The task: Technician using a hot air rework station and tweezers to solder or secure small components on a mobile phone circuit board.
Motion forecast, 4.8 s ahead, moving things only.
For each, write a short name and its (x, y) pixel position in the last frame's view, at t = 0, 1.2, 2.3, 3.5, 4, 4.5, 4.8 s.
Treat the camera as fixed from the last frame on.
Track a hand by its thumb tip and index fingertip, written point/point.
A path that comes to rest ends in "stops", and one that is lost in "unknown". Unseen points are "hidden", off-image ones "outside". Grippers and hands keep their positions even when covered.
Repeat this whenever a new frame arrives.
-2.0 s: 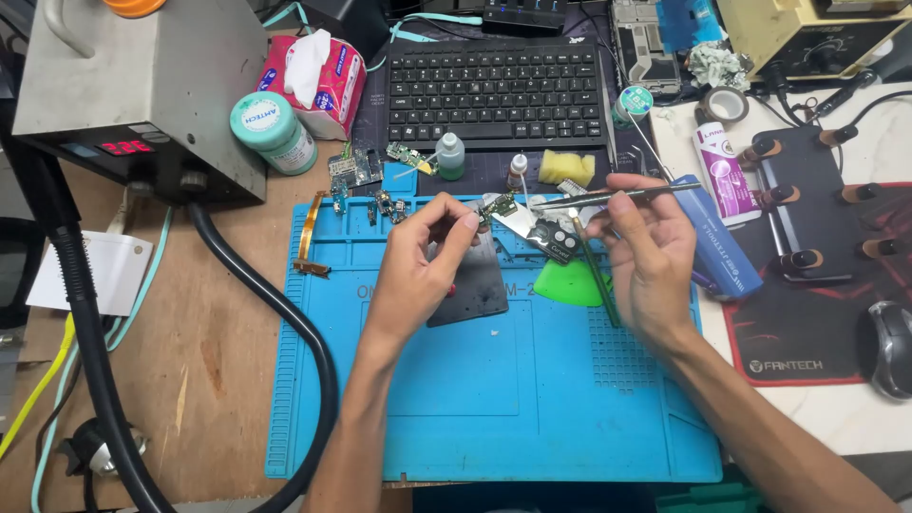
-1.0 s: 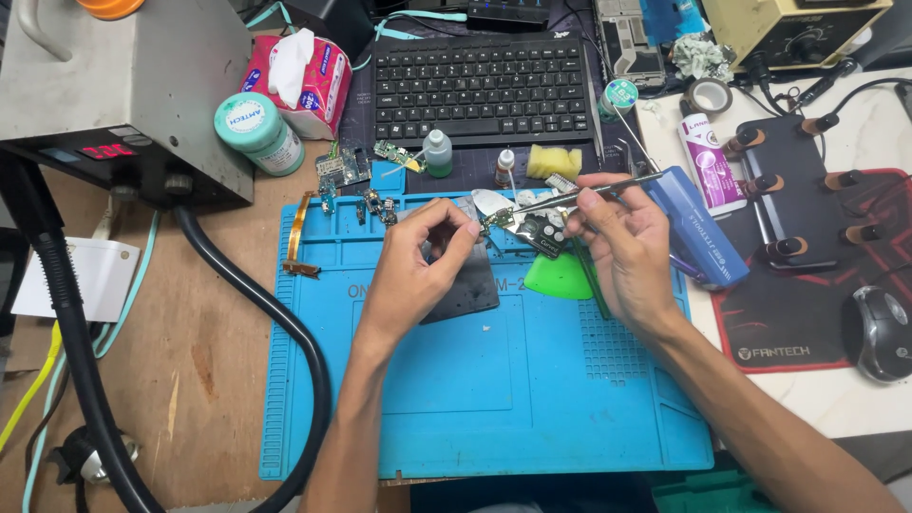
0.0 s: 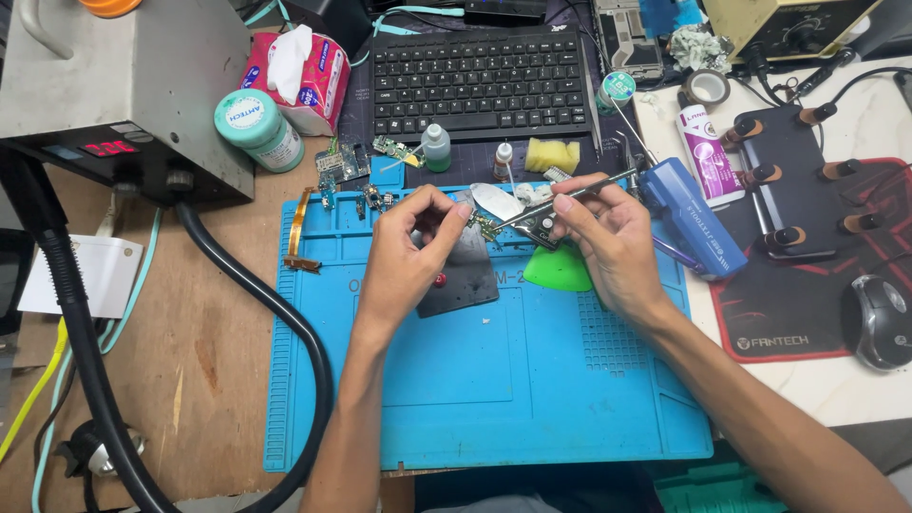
metal tweezers: (567, 198) (517, 205) stops
small phone circuit board: (484, 225) (443, 214) stops
left hand: (467, 208)/(467, 230) (415, 202)/(431, 189) (414, 203)/(427, 194) (432, 186)/(423, 201) (431, 187)/(422, 205) stops
right hand: (557, 200)/(555, 185) (502, 207)/(503, 202) stops

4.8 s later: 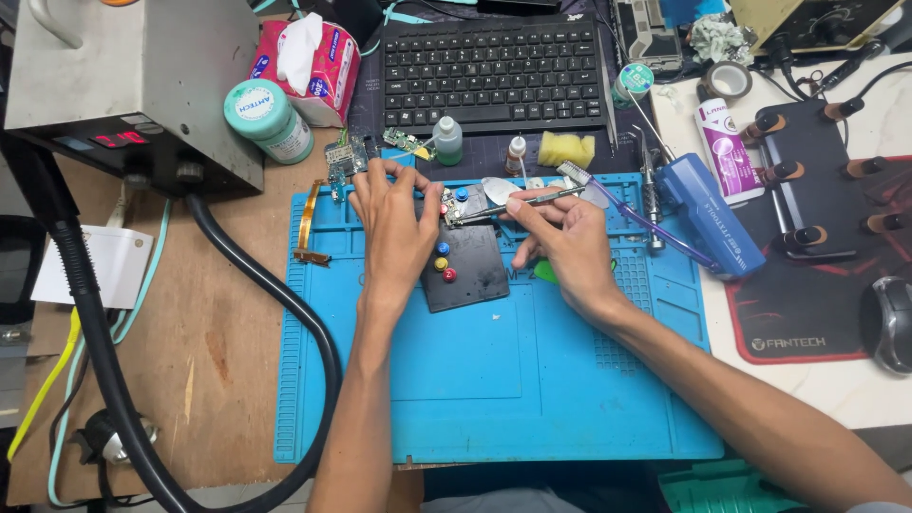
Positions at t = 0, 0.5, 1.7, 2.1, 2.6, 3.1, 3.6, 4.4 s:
metal tweezers: (522, 204) (519, 206) (512, 223) (512, 225) (515, 248) (499, 275) (494, 278) (501, 270)
right hand: (505, 204)/(509, 198) (507, 205)/(508, 198) (501, 224)/(497, 211) (501, 224)/(495, 210) (496, 247)/(499, 238) (478, 271)/(478, 270) (475, 277)/(478, 275) (480, 268)/(480, 267)

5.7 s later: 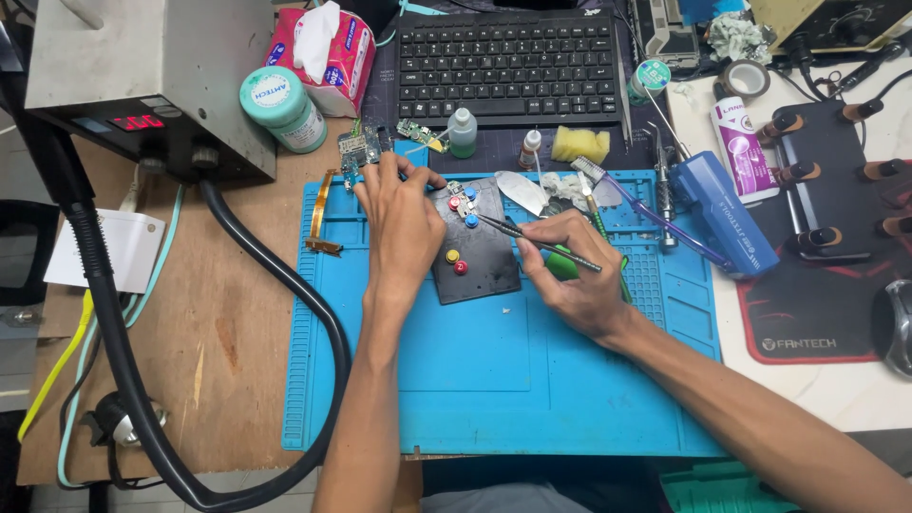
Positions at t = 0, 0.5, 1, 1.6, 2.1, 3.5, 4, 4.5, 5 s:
metal tweezers: (539, 242) (545, 258) (562, 251) (551, 252) (547, 253) (546, 252) (544, 251) (545, 245) (533, 191)
small phone circuit board: (463, 204) (466, 226) stops
black board holder plate: (475, 244) (481, 266) stops
yellow magnetic pin: (452, 255) (452, 255) (452, 255) (452, 255) (464, 282) (441, 211) stops
left hand: (413, 200)/(440, 194) (417, 199)/(441, 220) (447, 278)/(454, 270) (461, 291)/(462, 285) (460, 298)/(441, 243) (443, 214)/(434, 218) (444, 220)/(447, 213) (444, 220)/(442, 220) (436, 224)/(438, 218)
right hand: (521, 238)/(528, 238) (524, 255)/(530, 255) (539, 245)/(548, 246) (529, 249)/(536, 249) (526, 251)/(534, 252) (526, 250)/(534, 251) (522, 249)/(531, 248) (526, 243)/(532, 240) (520, 198)/(522, 187)

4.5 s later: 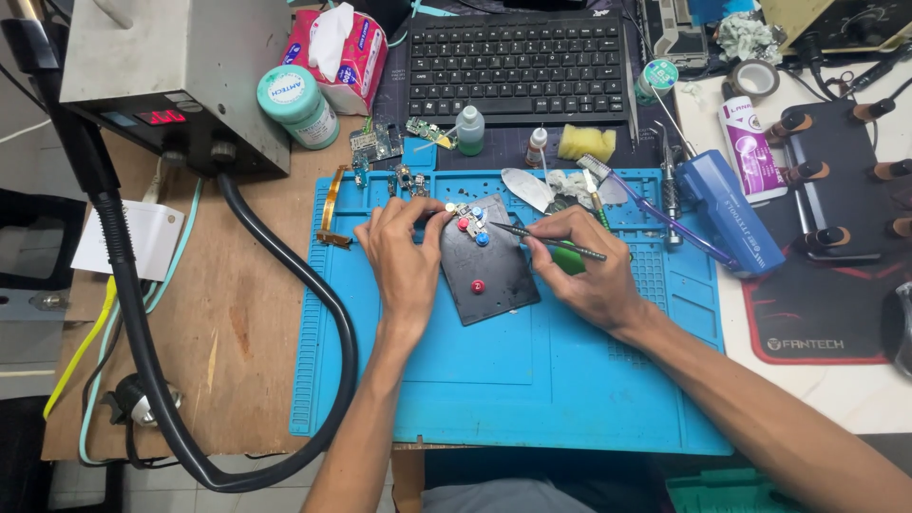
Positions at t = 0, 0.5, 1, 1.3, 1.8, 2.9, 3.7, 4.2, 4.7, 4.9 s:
metal tweezers: (547, 239) (536, 186) (526, 190) (530, 171) (527, 171) (531, 177) (538, 182) stops
left hand: (449, 215)/(448, 214) (442, 218)/(444, 213) (442, 221)/(445, 209) (440, 228)/(445, 217) (459, 254)/(454, 229) (453, 250)/(459, 228) (439, 255)/(460, 235) (431, 248)/(443, 217) (435, 258)/(458, 213) (445, 260)/(463, 206)
right hand: (529, 238)/(534, 235) (523, 193)/(525, 182) (511, 192)/(510, 187) (524, 173)/(518, 166) (522, 173)/(517, 168) (525, 180)/(520, 173) (528, 186)/(524, 179) stops

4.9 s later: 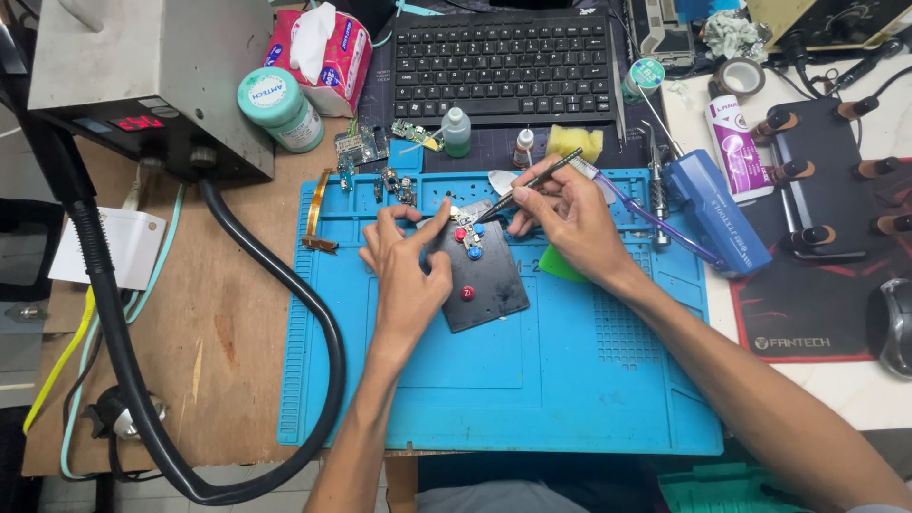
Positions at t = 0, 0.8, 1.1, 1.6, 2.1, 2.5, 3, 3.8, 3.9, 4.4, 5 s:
metal tweezers: (529, 185) (527, 186) (528, 186) (542, 179) (539, 183) (531, 212) (535, 195) (517, 253) (517, 254) (536, 230) (590, 161)
left hand: (433, 263)/(451, 209) (437, 260)/(459, 207) (451, 257)/(460, 208) (481, 267)/(456, 206) (479, 268)/(456, 208) (476, 268)/(449, 207) (477, 269)/(451, 209) (478, 265)/(455, 207) (476, 264)/(454, 207) (479, 268)/(451, 208) (433, 221)/(435, 230)
right hand: (517, 192)/(513, 183) (518, 192)/(514, 183) (517, 193)/(513, 185) (532, 183)/(530, 173) (527, 188)/(524, 179) (512, 217)/(516, 206) (548, 216)/(544, 197) (522, 266)/(518, 261) (521, 267)/(517, 261) (547, 243)/(538, 233) (544, 179)/(556, 166)

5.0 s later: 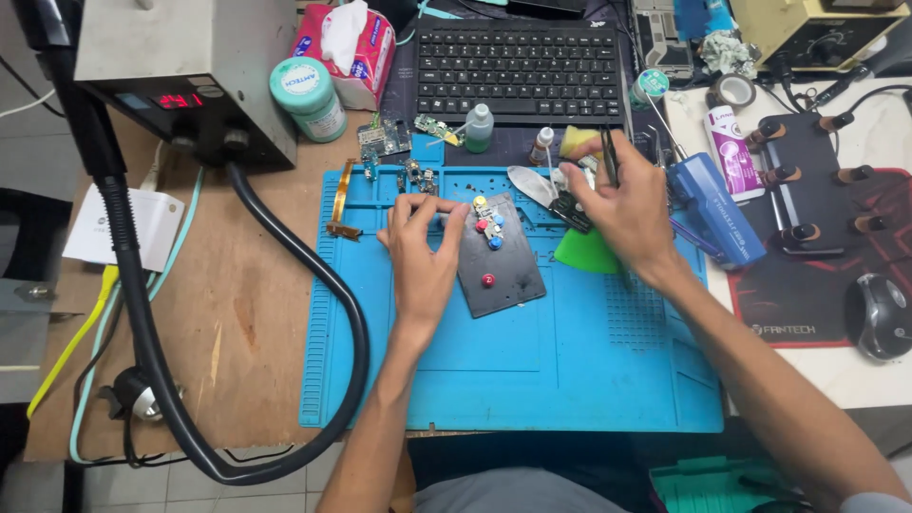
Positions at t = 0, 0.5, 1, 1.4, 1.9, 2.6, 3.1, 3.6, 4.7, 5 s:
metal tweezers: (610, 157) (557, 121) (552, 170) (545, 196) (542, 213) (555, 202) stops
small dropper bottle of amber flux: (542, 147) (547, 141) (519, 181) (498, 215) (496, 215) (530, 209) stops
left hand: (464, 207)/(464, 217) (440, 196)/(444, 233) (490, 220)/(485, 204) (508, 234)/(497, 206) (511, 232)/(499, 213) (429, 232)/(442, 197) stops
right hand: (566, 173)/(578, 161) (527, 153)/(530, 130) (498, 203)/(501, 175) (496, 245)/(496, 180) (507, 231)/(505, 200) (532, 211)/(534, 201) (529, 212)/(532, 203) stops

